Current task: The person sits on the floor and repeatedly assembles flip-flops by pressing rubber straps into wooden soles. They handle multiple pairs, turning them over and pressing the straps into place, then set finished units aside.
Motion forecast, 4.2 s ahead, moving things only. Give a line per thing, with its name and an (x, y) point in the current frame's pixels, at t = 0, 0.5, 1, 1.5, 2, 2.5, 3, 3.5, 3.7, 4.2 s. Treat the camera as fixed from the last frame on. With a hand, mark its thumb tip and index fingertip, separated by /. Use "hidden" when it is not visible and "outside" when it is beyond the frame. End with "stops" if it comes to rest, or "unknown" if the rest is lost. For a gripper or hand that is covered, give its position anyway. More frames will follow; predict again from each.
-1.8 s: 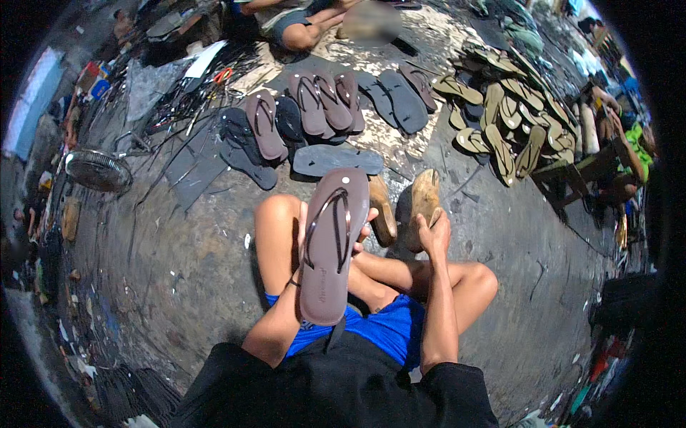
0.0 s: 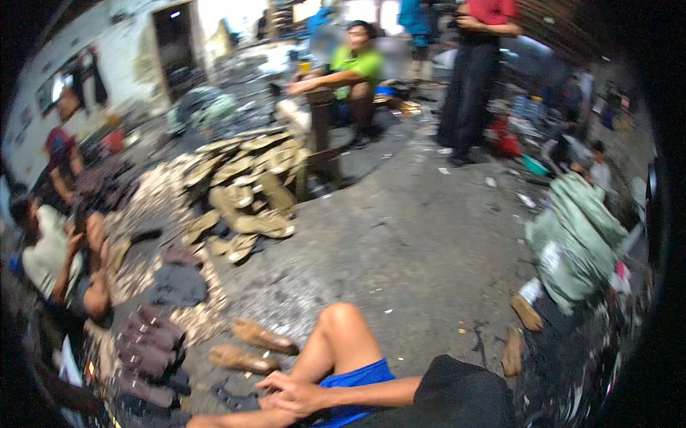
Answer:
mauve flip-flop with gray underside: hidden hidden outside outside (240, 409) (244, 402) outside (215, 425) (222, 396) (245, 393)
left hand: (79, 397)/(58, 375) (264, 398)/(257, 376) outside outside/(286, 422) (227, 412)/(234, 394) (249, 399)/(249, 391) outside/(251, 418) (252, 427)/(244, 423) (235, 404)/(204, 402) (229, 415)/(222, 400)
right hand: (271, 403)/(257, 384) outside/(242, 427) outside (307, 426)/(282, 409) (263, 346)/(260, 326) (260, 397)/(263, 393) (260, 414)/(241, 410) (262, 414)/(244, 403) (257, 414)/(249, 397) (253, 379)/(242, 367)

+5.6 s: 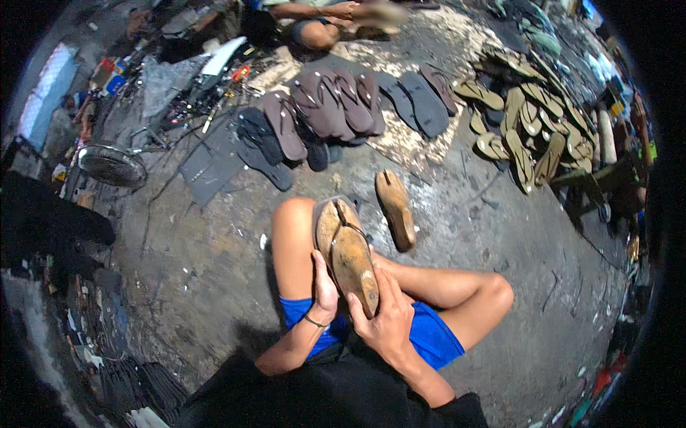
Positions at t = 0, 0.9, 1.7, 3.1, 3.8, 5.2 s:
mauve flip-flop with gray underside: (337, 255) (359, 238) (382, 263) (352, 230) (384, 274) (363, 265)
wooden shoe last: (349, 259) (360, 244) (361, 290) (392, 259) (405, 312) (381, 298)
left hand: (313, 250)/(358, 242) (363, 249)/(353, 236) (321, 361)/(345, 280) (371, 317)/(349, 238) (363, 284)/(364, 280) (350, 317)/(352, 274)
right hand: (355, 295)/(380, 264) (357, 305)/(389, 271) (385, 310)/(365, 301) (372, 328)/(380, 272) (412, 326)/(395, 296) (359, 318)/(395, 276)

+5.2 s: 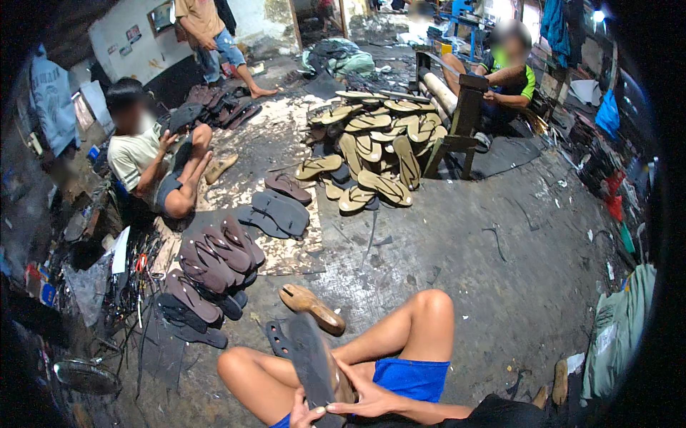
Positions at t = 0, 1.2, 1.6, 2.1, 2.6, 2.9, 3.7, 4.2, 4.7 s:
mauve flip-flop with gray underside: (313, 366) (328, 338) (186, 280) stops
mauve flip-flop with gray underside: (281, 211) (281, 211) (281, 211) (281, 211) (275, 216) (283, 222) (301, 240) (298, 251) (289, 266)
mauve flip-flop with gray underside: (264, 223) (264, 223) (264, 223) (264, 223) (261, 226) (270, 232) (280, 248) (280, 263) hidden
flip-flop with gray underside: hidden hidden hidden (289, 202) (284, 203) (294, 208) (325, 233) (322, 233) (320, 250)
wooden shoe last: (339, 380) (352, 274) stops
left hand: (323, 408)/(308, 378) (308, 342)/(328, 327) (183, 283)/(177, 281) (261, 296)/(254, 287) (284, 287)/(281, 279) (286, 291)/(282, 283) (283, 298)/(268, 272) (289, 302)/(269, 271) (290, 300)/(266, 271)
right hand: (331, 404)/(337, 358) (327, 300)/(326, 292) (308, 297)/(313, 285) (300, 246)/(310, 237) (294, 221)/(302, 218) (303, 236)/(308, 231) (309, 245)/(304, 249) (311, 265)/(323, 253) (312, 281)/(320, 271)

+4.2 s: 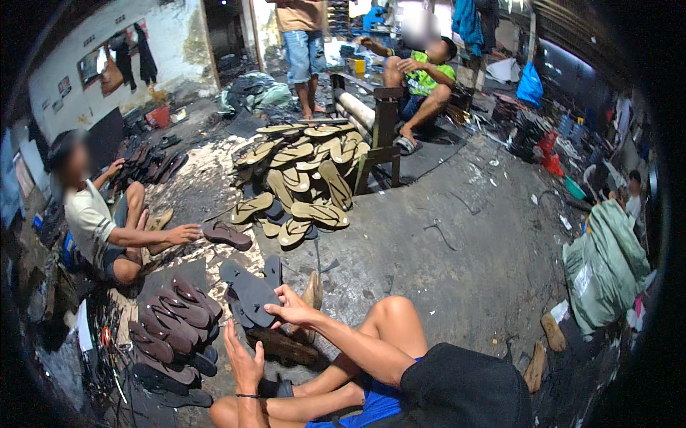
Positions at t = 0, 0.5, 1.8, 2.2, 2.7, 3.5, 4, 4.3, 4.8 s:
mauve flip-flop with gray underside: (254, 294) (246, 314) (275, 407) (315, 410) (259, 405) (271, 416) (245, 400) (255, 426) outside
mauve flip-flop with gray underside: (240, 310) hidden (248, 347) stops
flip-flop with gray underside: (272, 272) (275, 290) stops
wooden shoe last: (285, 347) (285, 347) (285, 347) (281, 343) (330, 395) (292, 412) (264, 388) (283, 414) (284, 423)
left hand: (260, 346)/(232, 321) (260, 343)/(229, 321) (299, 418)/(274, 406) (343, 421)/(334, 397) (263, 401)/(275, 381) (270, 427)/(294, 393) (271, 406)/(265, 388) (287, 419)/(272, 394) outside/(277, 410)
right hand: (270, 306)/(278, 292) (275, 321)/(280, 309) (312, 397)/(290, 375) (301, 352)/(300, 338) (373, 385)/(357, 387) outside/(315, 403) (307, 417)/(295, 389) (299, 412)/(279, 385) (339, 426)/(317, 410)

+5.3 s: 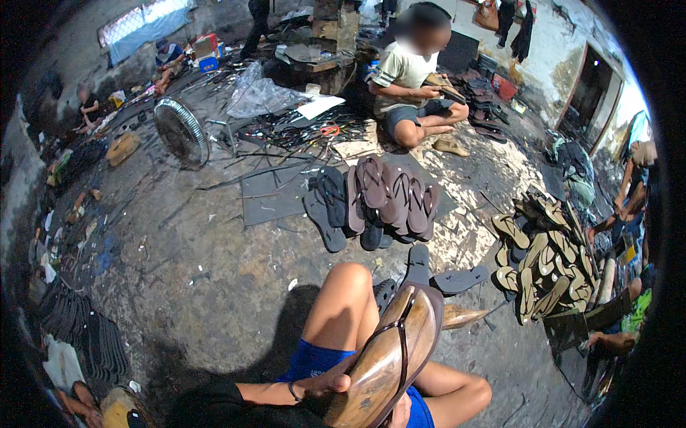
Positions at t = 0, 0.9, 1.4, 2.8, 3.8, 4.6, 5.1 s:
mauve flip-flop with gray underside: (405, 345) (378, 316) (410, 382) (386, 197) (378, 186) stops
mauve flip-flop with gray underside: (417, 267) (417, 267) (417, 267) (417, 267) (393, 371) (377, 371) (367, 370)
wooden shoe last: (386, 358) (402, 330) (422, 402) (475, 349) (481, 334) (481, 334) (466, 340)
left hand: (355, 376)/(370, 361) (397, 385)/(377, 317) (395, 389)/(387, 400) (407, 217)/(394, 204) (376, 374)/(407, 356) (366, 379)/(386, 363) (372, 386)/(393, 368)
right hand: (384, 388)/(372, 377) (359, 405)/(399, 358) (438, 420)/(425, 385) (462, 357)/(473, 353) (409, 393)/(421, 371) (388, 396)/(398, 373) (461, 331)/(478, 334)

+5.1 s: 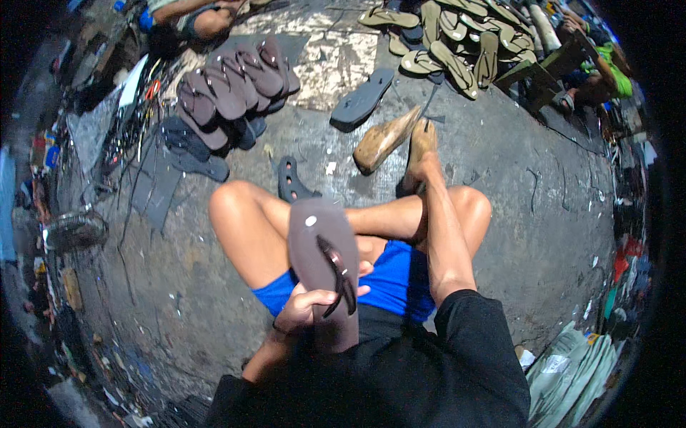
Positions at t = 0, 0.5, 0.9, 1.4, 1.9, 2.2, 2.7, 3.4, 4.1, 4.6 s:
mauve flip-flop with gray underside: (325, 273) (283, 216) (288, 243) (283, 191) (276, 202) (298, 246) (310, 250) (326, 232) (364, 265) (357, 242)
wooden shoe last: (421, 153) (358, 256) (287, 243) (279, 198) (281, 217) (303, 270) (302, 283) (374, 264) (398, 290) (380, 260)
left hand: (333, 294)/(347, 252) (275, 214)/(305, 196) (261, 244)/(307, 217) (287, 237)/(286, 184) (247, 245)/(254, 193) (262, 276)/(298, 240) (320, 273)/(333, 246) (336, 277)/(296, 222) (342, 314)/(359, 313) (335, 250)/(364, 246)
right hand: (410, 146)/(432, 136) (409, 283)/(393, 258) (315, 285)/(327, 245) (309, 253)/(322, 211) (315, 286)/(328, 223) (333, 284)/(323, 267) (344, 301)/(316, 298) (368, 294)/(344, 248) (419, 320)/(388, 278) (396, 302)/(374, 256)

